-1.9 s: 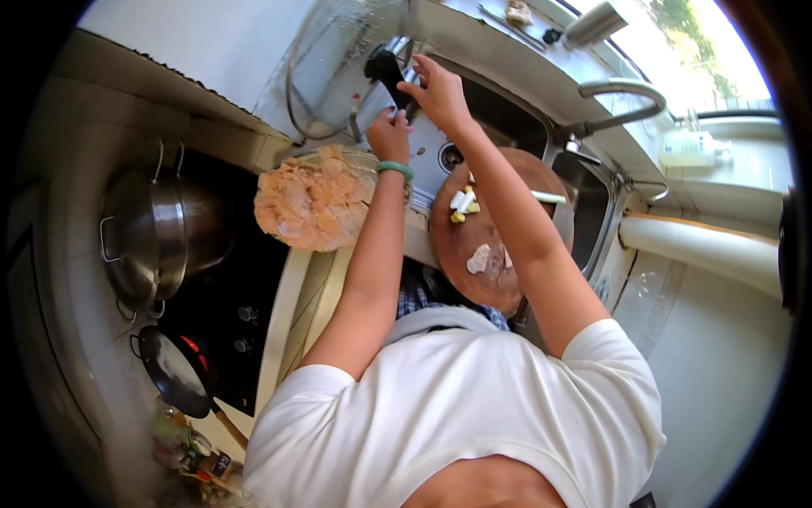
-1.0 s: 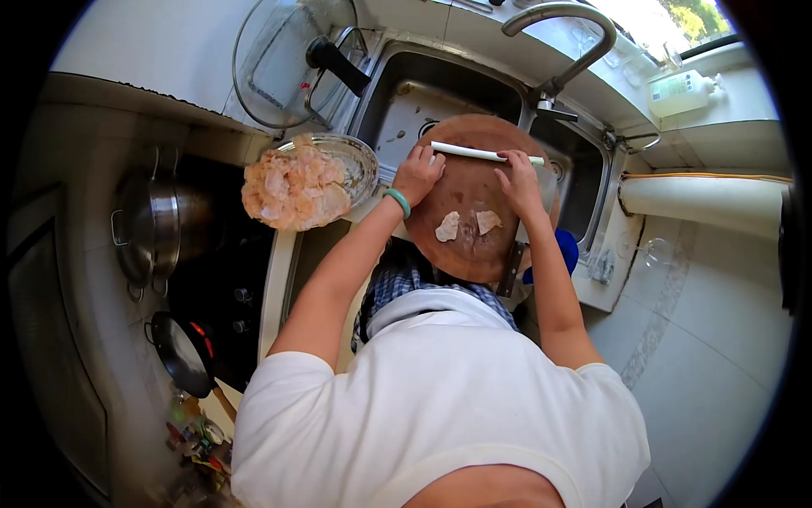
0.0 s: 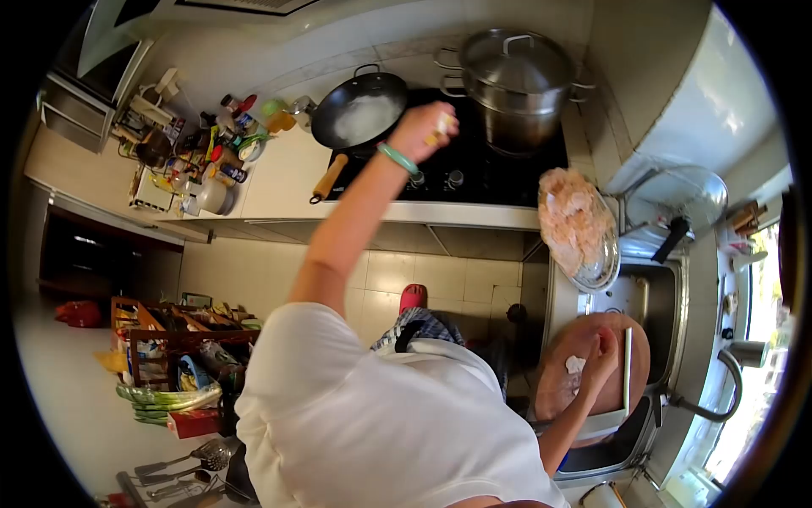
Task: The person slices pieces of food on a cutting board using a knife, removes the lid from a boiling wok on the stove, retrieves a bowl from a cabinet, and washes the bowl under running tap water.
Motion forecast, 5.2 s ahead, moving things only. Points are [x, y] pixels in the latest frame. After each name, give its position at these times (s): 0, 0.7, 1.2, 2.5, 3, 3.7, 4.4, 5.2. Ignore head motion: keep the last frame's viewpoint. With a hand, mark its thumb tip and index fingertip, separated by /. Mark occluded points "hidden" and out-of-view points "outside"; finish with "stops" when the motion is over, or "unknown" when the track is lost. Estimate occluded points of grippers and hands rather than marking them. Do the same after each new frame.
chopped scallion and ginger pieces: [443, 126] hidden hidden hidden [389, 105] stops
translucent plastic jug: [213, 196] [213, 196] [213, 196] [208, 204] [243, 155] [275, 140] [276, 135] [279, 130]
small white jug cap: hidden hidden [177, 188] [185, 183] [254, 143] [268, 153] stops
left hand: [449, 105]/[452, 112] [300, 75]/[298, 72] [209, 183]/[196, 183] [190, 183]/[194, 184] [220, 132]/[223, 126] [287, 103]/[290, 103] [297, 102]/[295, 102] [305, 102]/[300, 101]
right hand: [597, 334]/[603, 325] [426, 219]/[433, 205] [304, 179]/[306, 158] [190, 185]/[194, 176] [254, 147]/[264, 139] [267, 157]/[274, 150] [265, 153]/[270, 145] [263, 149]/[271, 140]

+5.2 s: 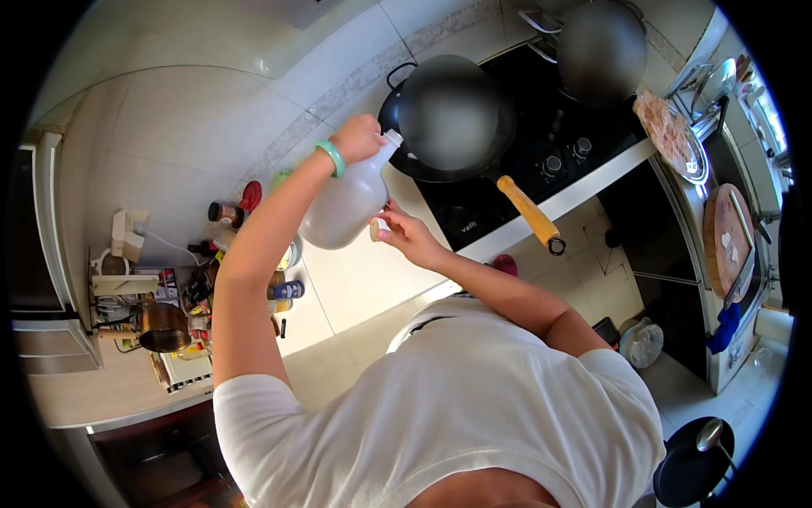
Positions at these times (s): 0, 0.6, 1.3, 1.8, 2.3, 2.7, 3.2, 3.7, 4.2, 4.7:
translucent plastic jug: [346, 199] [347, 197] [357, 197] [338, 249] [322, 320] [316, 331] [309, 334] [304, 338] [295, 339] [278, 329]
small white jug cap: [379, 229] [380, 226] [390, 220] [306, 223] [284, 309] [272, 331] [278, 325] [265, 345] [261, 337] [248, 337]
left hand: [385, 136]/[372, 139] [389, 137]/[380, 136] [367, 130]/[360, 132] [304, 227]/[300, 223] [292, 304]/[290, 298] [285, 324]/[282, 317] [281, 330]/[279, 324] [278, 338]/[275, 330] [271, 338]/[267, 334] [255, 339]/[253, 337]
right hand: [376, 231]/[371, 213] [377, 226]/[373, 215] [386, 223]/[380, 207] [325, 232]/[305, 205] [298, 307]/[282, 295] [272, 343]/[277, 307] [289, 334]/[282, 310] [282, 339]/[267, 331] [282, 345]/[272, 331] [394, 334]/[391, 329]

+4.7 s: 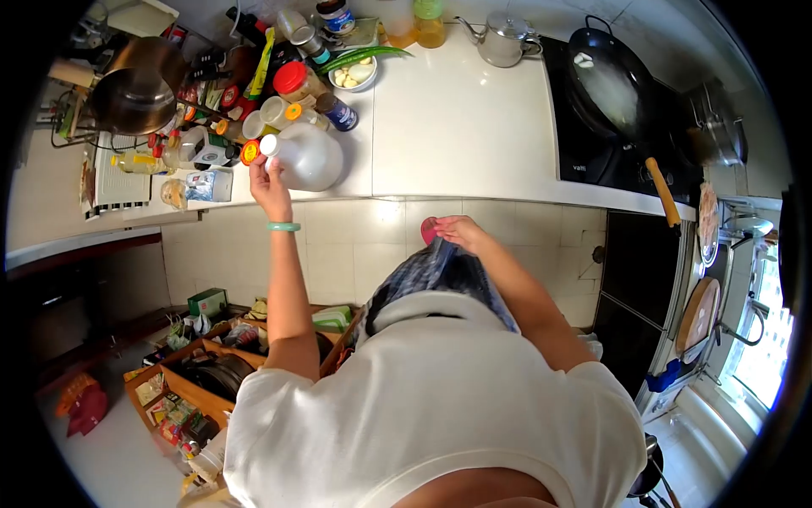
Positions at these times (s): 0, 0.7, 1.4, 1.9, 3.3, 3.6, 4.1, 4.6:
dark cabinet door with metal edge: [467, 199] [431, 200] [499, 250] [500, 248] [497, 248] [484, 244] [521, 221] [553, 280]
white bowl with flower pattern: hidden hidden hidden hidden [446, 205] [427, 267] [462, 286] [608, 325]
left hand: [275, 154]/[270, 151] [369, 229]/[378, 226] [451, 181]/[447, 171] [447, 157]/[444, 153] [429, 217]/[419, 203] [393, 267]/[406, 251] [414, 274]/[444, 247] [583, 315]/[597, 295]
right hand: [442, 227]/[436, 220] [401, 202]/[409, 194] [470, 299]/[482, 297] [479, 301]/[491, 301] [480, 299]/[485, 297] [452, 291]/[457, 287] [427, 242]/[422, 232] [620, 364]/[615, 338]

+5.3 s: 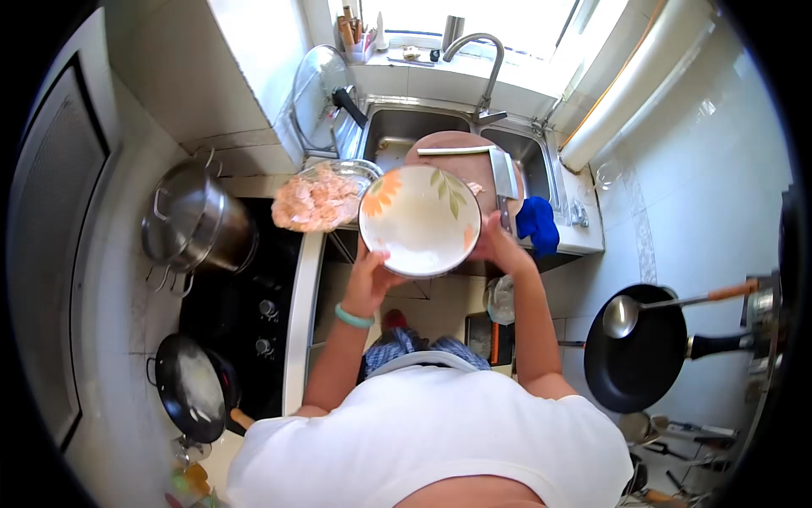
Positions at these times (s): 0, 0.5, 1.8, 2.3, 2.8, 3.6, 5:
white bowl with flower pattern: [420, 221] [436, 95] [445, 89] [429, 83] [413, 85] [418, 29] outside
left hand: [387, 253]/[386, 223] [421, 112]/[411, 99] [429, 98]/[419, 92] [418, 94]/[407, 89] [409, 89]/[380, 81] [420, 60]/[405, 13] outside
right hand: [490, 213]/[465, 217] [497, 116]/[505, 107] [502, 116]/[499, 115] [502, 116]/[498, 115] [506, 109]/[506, 106] [396, 66]/[390, 66] [315, 341]/[307, 336]

